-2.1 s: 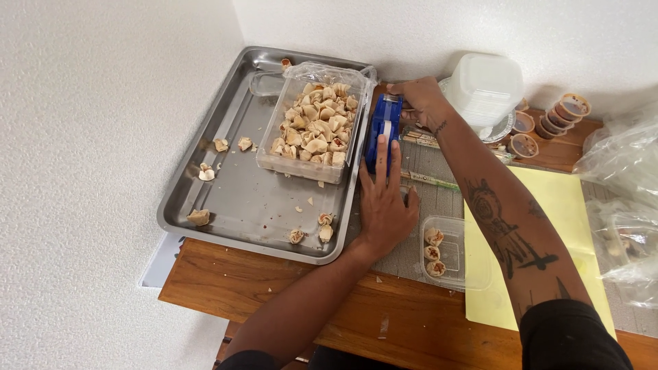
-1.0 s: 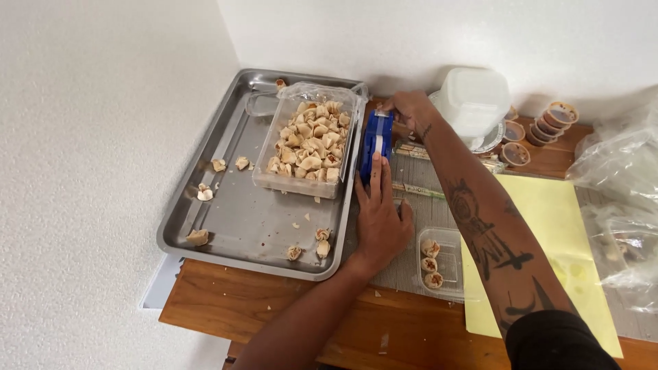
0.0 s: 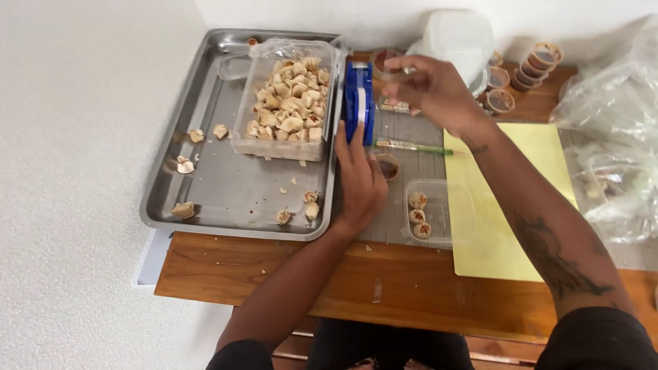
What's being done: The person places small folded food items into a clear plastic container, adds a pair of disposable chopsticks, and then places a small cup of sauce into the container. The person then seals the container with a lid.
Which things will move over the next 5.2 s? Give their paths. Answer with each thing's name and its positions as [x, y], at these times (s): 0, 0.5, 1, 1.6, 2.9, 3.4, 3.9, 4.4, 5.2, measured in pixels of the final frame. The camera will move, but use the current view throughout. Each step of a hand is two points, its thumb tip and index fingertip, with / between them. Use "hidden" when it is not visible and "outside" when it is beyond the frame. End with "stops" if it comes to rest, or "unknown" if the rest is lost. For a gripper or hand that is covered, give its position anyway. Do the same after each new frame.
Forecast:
small cup of dark sauce: [386, 166] [388, 166] [387, 165] [391, 170] [384, 170] [385, 171] [394, 176] [389, 180] [390, 184]
left hand: [368, 156]/[361, 122] [396, 181]/[384, 152] [415, 179]/[392, 138] [380, 161]/[393, 155] [386, 161]/[392, 159] [389, 161]/[394, 158] [396, 165]/[395, 152] [392, 170]/[389, 148] [395, 174]/[389, 152]
right hand: [384, 90]/[385, 66] [470, 154]/[446, 134] [469, 138]/[425, 136] [446, 145]/[401, 143] [436, 162]/[400, 148] [406, 183]/[395, 171] [425, 161]/[409, 155] [433, 157]/[406, 159] [436, 158]/[390, 155]

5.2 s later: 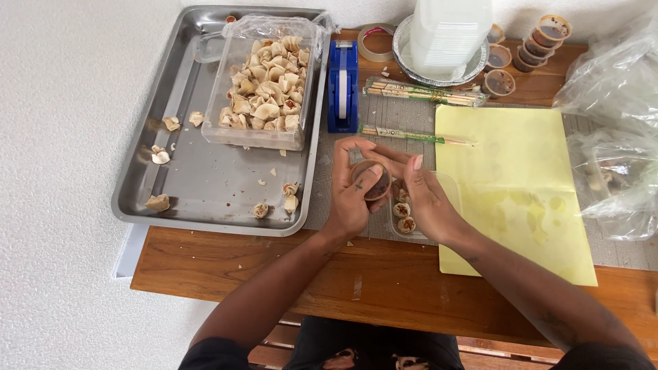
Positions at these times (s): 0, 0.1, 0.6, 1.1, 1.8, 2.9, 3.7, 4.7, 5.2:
small cup of dark sauce: [371, 180] [368, 180] [351, 169] [333, 147] [331, 146] [415, 193] [461, 172] [449, 173] [436, 183]
small clear plastic container with three dumplings: [413, 211] [413, 211] [413, 211] [413, 211] [413, 211] [413, 211] [431, 206] [422, 191] [417, 191]
left hand: [376, 169]/[370, 145] [373, 167]/[366, 142] [353, 157]/[345, 135] [324, 135]/[331, 110] [323, 132]/[335, 107] [408, 178]/[403, 180] [427, 237]/[424, 195] [419, 234]/[433, 212] [410, 230]/[421, 207]
right hand: [417, 153]/[372, 148] [418, 158]/[365, 148] [375, 196]/[363, 153] [366, 209]/[352, 165] [363, 208]/[353, 208] [412, 215]/[424, 169] [448, 184]/[464, 170] [438, 186]/[453, 168] [432, 198]/[438, 188]

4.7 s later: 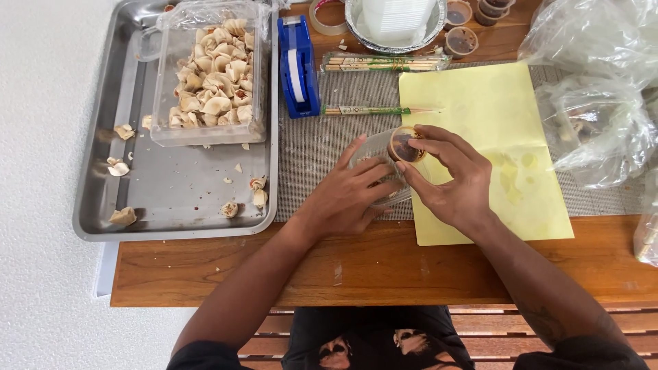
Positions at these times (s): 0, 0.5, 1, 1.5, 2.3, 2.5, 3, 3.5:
small cup of dark sauce: [407, 146] [398, 157] [394, 161] [388, 163] [391, 169] [392, 166] [391, 161] [390, 152]
small clear plastic container with three dumplings: [382, 169] [380, 168] [379, 169] [377, 171] [379, 165] [379, 162] [380, 153] [380, 152]
left hand: [390, 211]/[402, 187] [382, 208]/[390, 182] [379, 203]/[395, 184] [383, 206]/[393, 184] [384, 198]/[380, 173] [379, 196]/[384, 175] [378, 183]/[389, 177] [387, 190]/[389, 137]
right hand: [401, 160]/[412, 140] [398, 173]/[401, 161] [397, 178]/[400, 165] [398, 181]/[399, 170] [394, 183]/[395, 175] [393, 195]/[399, 187] [389, 197]/[407, 189] [406, 164]/[398, 148]

